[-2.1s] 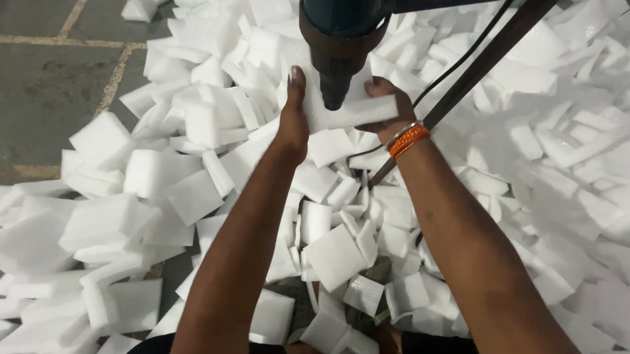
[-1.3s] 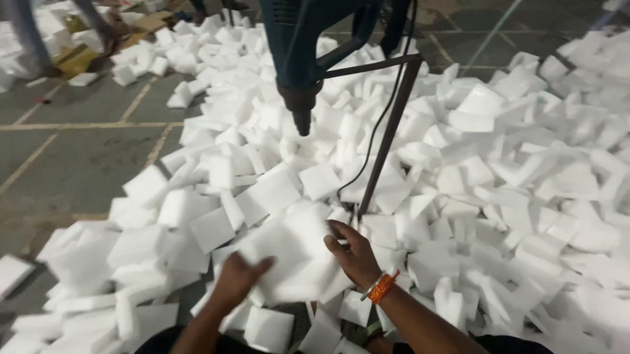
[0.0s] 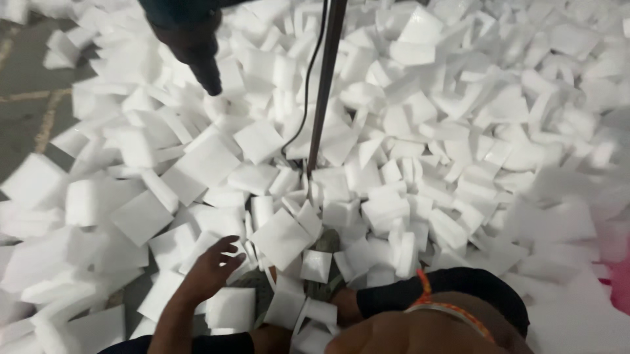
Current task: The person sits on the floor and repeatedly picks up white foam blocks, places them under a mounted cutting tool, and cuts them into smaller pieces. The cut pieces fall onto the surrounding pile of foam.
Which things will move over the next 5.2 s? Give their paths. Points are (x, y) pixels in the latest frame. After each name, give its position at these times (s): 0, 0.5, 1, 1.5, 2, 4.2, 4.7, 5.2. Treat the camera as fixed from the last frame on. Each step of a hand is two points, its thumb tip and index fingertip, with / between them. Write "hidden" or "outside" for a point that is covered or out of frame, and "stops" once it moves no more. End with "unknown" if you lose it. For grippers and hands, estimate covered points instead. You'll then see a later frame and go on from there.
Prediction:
white rectangular foam slab: (282, 238) (282, 238) (292, 232) (298, 260) (280, 274) (271, 243) (269, 252) (273, 248)
white foam block: hidden hidden hidden hidden hidden (575, 233) (377, 200) (356, 216)
left hand: (241, 256)/(236, 239) (254, 249)/(246, 235) (281, 230)/(261, 212) (300, 259)/(283, 234) (288, 258)/(275, 247) (277, 254)/(267, 243) (270, 242)/(259, 234) (271, 234)/(260, 230)
right hand: (326, 171)/(309, 146) (286, 298)/(270, 291) (324, 278)/(320, 263) (316, 262)/(317, 248) (434, 215)/(451, 203) (556, 274)/(596, 264) (409, 214)/(393, 191) (361, 234)/(375, 196)

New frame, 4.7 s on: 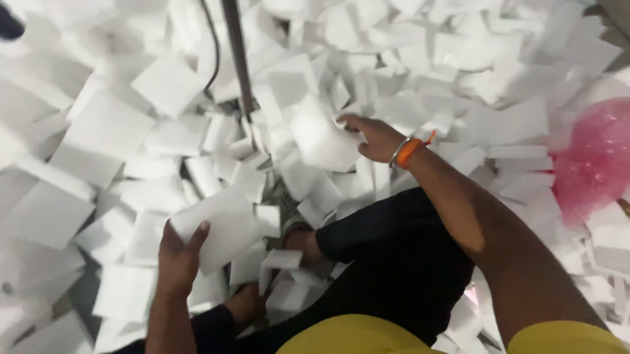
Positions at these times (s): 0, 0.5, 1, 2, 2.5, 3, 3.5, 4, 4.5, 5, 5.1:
white rectangular foam slab: (217, 226) (214, 221) (212, 223) (193, 231) (162, 217) (80, 114) (30, 52) (98, 139) (165, 199) (143, 189) (145, 189)
white foam block: (325, 136) (305, 159) (300, 167) (222, 197) (214, 193) (135, 91) (68, 10) (146, 112) (204, 167) (191, 157) (192, 157)
left hand: (206, 224)/(192, 217) (203, 217)/(190, 212) (199, 218)/(188, 213) (192, 233)/(171, 196) (174, 219)/(129, 181) (37, 105)/(88, 90) outside (47, 131)/(40, 98) (202, 235)/(99, 187) (144, 187)/(138, 163) (134, 183)/(144, 162)
right hand: (364, 144)/(341, 121) (316, 179)/(322, 130) (310, 175)/(317, 146) (241, 197)/(242, 151) (226, 190)/(227, 146) (138, 72)/(120, 54) outside (141, 111)/(145, 57) (208, 125)/(200, 112) (200, 167)/(188, 104) (199, 168)/(188, 105)

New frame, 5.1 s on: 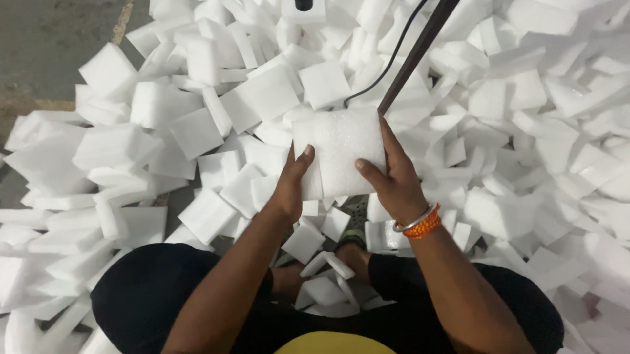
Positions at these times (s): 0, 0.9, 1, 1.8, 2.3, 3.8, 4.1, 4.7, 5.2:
white rectangular foam slab: (308, 155) (301, 75) (301, 59) (311, 60) (316, 128) (297, 72) (296, 36) (287, 66) (166, 226)
white foam block: (351, 151) (344, 74) (347, 54) (356, 55) (360, 126) (341, 65) (345, 30) (326, 55) (195, 205)
left hand: (310, 147)/(308, 136) (291, 72)/(296, 62) (290, 51)/(297, 44) (293, 45)/(293, 26) (301, 124)/(300, 92) (288, 56)/(301, 64) (283, 8)/(296, 29) (270, 41)/(281, 48) (150, 209)/(148, 218)
right hand: (358, 162)/(378, 115) (354, 83)/(364, 45) (357, 64)/(366, 23) (363, 67)/(378, 22) (366, 140)/(387, 92) (371, 66)/(368, 67) (370, 5)/(363, 27) (330, 48)/(344, 51) (344, 189)/(334, 169)

